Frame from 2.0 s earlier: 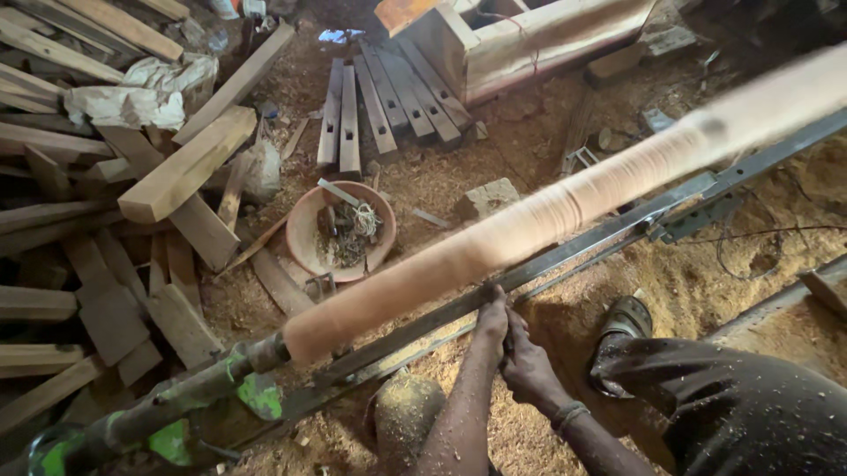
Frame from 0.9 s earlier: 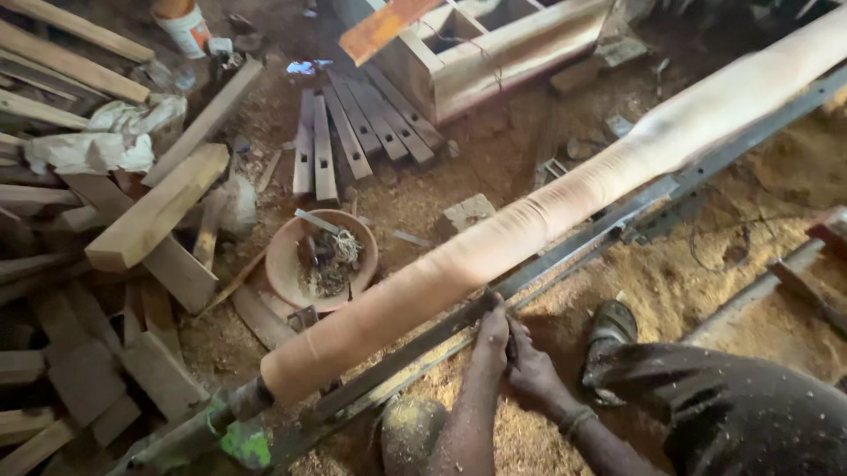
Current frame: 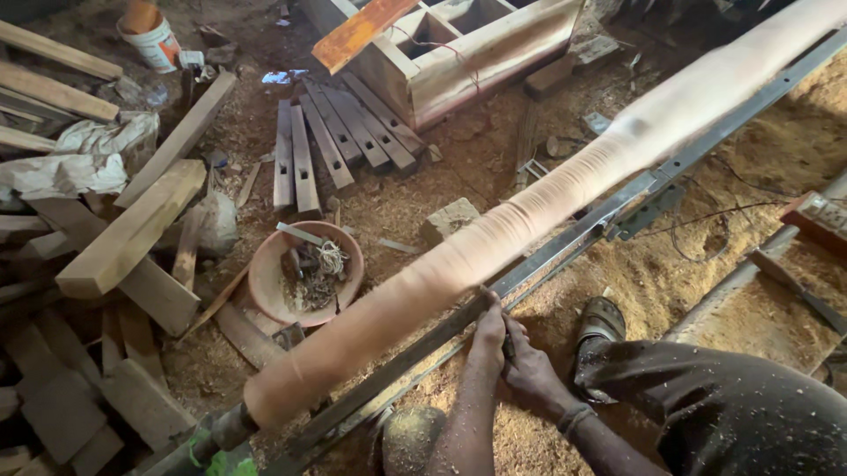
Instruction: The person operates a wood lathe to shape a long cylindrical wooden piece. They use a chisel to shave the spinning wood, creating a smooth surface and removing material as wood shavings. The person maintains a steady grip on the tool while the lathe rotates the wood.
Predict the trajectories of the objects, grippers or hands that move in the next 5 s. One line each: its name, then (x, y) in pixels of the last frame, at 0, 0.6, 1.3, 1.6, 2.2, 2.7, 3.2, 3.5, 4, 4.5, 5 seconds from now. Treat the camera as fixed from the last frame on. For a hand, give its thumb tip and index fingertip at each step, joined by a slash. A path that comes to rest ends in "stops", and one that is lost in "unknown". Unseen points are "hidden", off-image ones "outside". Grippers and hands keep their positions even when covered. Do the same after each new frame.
metal turning chisel with dark handle: (502, 328) (507, 327) (514, 323) (514, 322) (514, 323) (520, 320) (522, 317) (526, 315) (529, 313) (532, 309) (533, 306)
left hand: (489, 293)/(508, 316) (490, 290)/(511, 311) (500, 284)/(517, 306) (503, 286)/(519, 310) (504, 282)/(521, 307) (505, 282)/(521, 307) (509, 278)/(526, 305) (511, 276)/(531, 303) (515, 272)/(532, 299) (519, 268)/(542, 304) (520, 267)/(545, 303)
right hand: (493, 350)/(502, 308) (501, 352)/(512, 311) (504, 348)/(518, 303) (506, 347)/(517, 303) (507, 348)/(520, 303) (512, 348)/(525, 302) (512, 343)/(526, 296) (519, 338)/(531, 295) (522, 337)/(536, 295) (520, 330)/(536, 290) (522, 327)/(536, 285)

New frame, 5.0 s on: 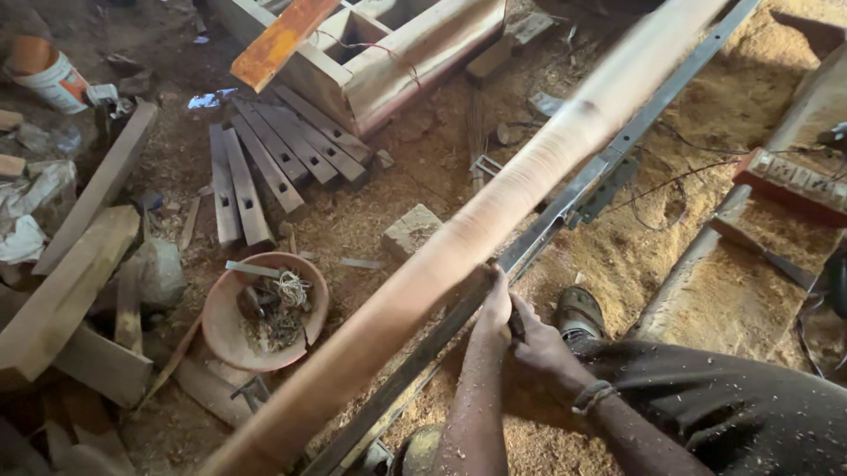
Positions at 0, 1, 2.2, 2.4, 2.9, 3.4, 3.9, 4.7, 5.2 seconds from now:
metal turning chisel with dark handle: (511, 309) (517, 304) (496, 342) (473, 363) (448, 380) (453, 375) (450, 376) (439, 391) (432, 400)
left hand: (493, 270)/(523, 303) (501, 265)/(527, 300) (483, 302)/(501, 318) (452, 325)/(474, 339) (420, 344)/(444, 350) (422, 337)/(454, 351) (421, 342)/(450, 355) (408, 356)/(439, 371) (398, 363)/(430, 374)
right hand: (502, 335)/(510, 290) (512, 327)/(521, 285) (490, 375)/(494, 323) (476, 401)/(472, 351) (453, 416)/(443, 361) (465, 417)/(448, 356) (461, 418)/(443, 361) (456, 430)/(434, 374) (443, 447)/(424, 381)

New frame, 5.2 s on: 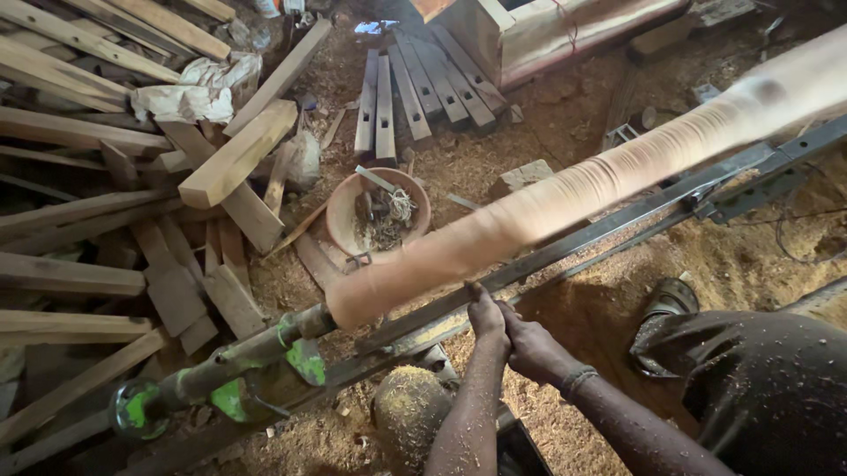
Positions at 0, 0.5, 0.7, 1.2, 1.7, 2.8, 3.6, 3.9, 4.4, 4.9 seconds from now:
metal turning chisel with dark handle: (494, 315) (485, 314) (482, 316) (474, 321) (464, 322) (449, 325) (444, 325) (441, 326) (436, 330) (431, 331)
left hand: (472, 281)/(496, 299) (468, 284)/(486, 299) (460, 284)/(485, 299) (456, 289)/(475, 304) (444, 291)/(469, 308) (426, 292)/(431, 288) (427, 298)/(451, 311) (423, 299)/(440, 304) (419, 302)/(441, 311) (414, 305)/(437, 314)
right hand: (495, 347)/(495, 292) (488, 350)/(488, 295) (488, 349)/(485, 297) (476, 355)/(473, 301) (469, 354)/(462, 305) (454, 358)/(441, 306) (449, 358)/(439, 309) (446, 360)/(440, 310) (442, 360)/(430, 310) (434, 366)/(427, 314)

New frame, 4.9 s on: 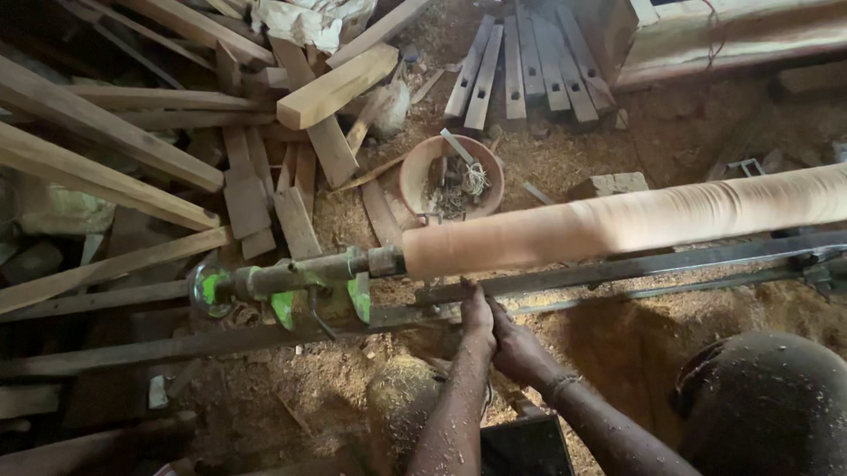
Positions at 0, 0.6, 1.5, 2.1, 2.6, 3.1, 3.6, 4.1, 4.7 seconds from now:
metal turning chisel with dark handle: (484, 309) (480, 311) (468, 312) (460, 310) (458, 312) stops
left hand: (471, 280)/(491, 295) (465, 283)/(484, 297) (453, 284)/(472, 295) (446, 286)/(439, 294) (445, 285)/(438, 287) (439, 287)/(440, 287) (441, 288)/(459, 294) (440, 288)/(458, 295) (438, 281)/(432, 278)
right hand: (483, 342)/(490, 291) (472, 352)/(482, 294) (462, 345)/(470, 293) (458, 355)/(465, 300) (453, 355)/(464, 300) (445, 353)/(460, 296) (451, 353)/(457, 296) (450, 356)/(455, 298) (461, 353)/(458, 298)

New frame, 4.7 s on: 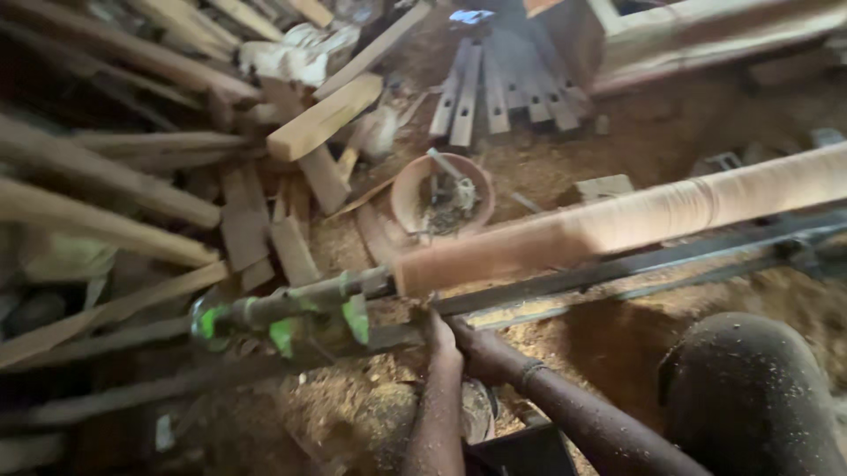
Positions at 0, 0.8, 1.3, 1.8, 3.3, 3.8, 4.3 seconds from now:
metal turning chisel with dark handle: (445, 325) (576, 306) (570, 303) (561, 310) (542, 314) (535, 314) (530, 312)
left hand: (428, 298)/(423, 296) (585, 282)/(588, 296) (575, 284)/(580, 297) (569, 285)/(571, 298) (553, 290)/(555, 296) (550, 289)/(549, 295) (545, 290)/(542, 297)
right hand: (454, 367)/(446, 313) (575, 344)/(582, 314) (575, 346)/(575, 309) (571, 350)/(575, 303) (552, 358)/(560, 313) (547, 357)/(553, 310) (543, 353)/(547, 311)

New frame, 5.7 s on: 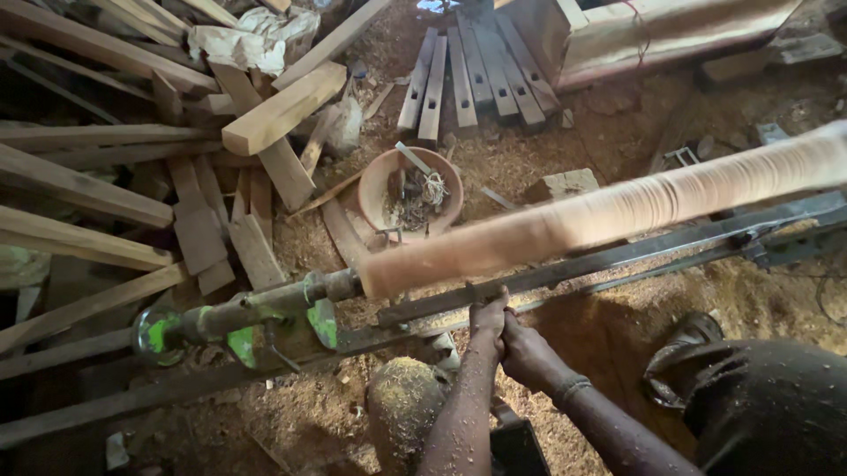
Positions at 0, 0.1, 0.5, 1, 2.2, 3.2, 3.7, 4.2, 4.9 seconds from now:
metal turning chisel with dark handle: (490, 312) (489, 313) (487, 314) (482, 314) (469, 317) (461, 320) (457, 320) (452, 321) (443, 328)
left hand: (507, 290)/(503, 290) (505, 290)/(501, 290) (504, 290)/(502, 296) (501, 290)/(496, 292) (488, 293)/(485, 301) (481, 296)/(471, 295) (478, 295)/(470, 298) (475, 297)/(469, 307) (464, 301)/(444, 294)
right hand: (500, 345)/(501, 313) (502, 348)/(501, 311) (499, 347)/(498, 310) (493, 349)/(493, 317) (482, 350)/(482, 316) (472, 351)/(474, 312) (470, 354)/(472, 319) (465, 358)/(466, 313) (444, 356)/(450, 315)

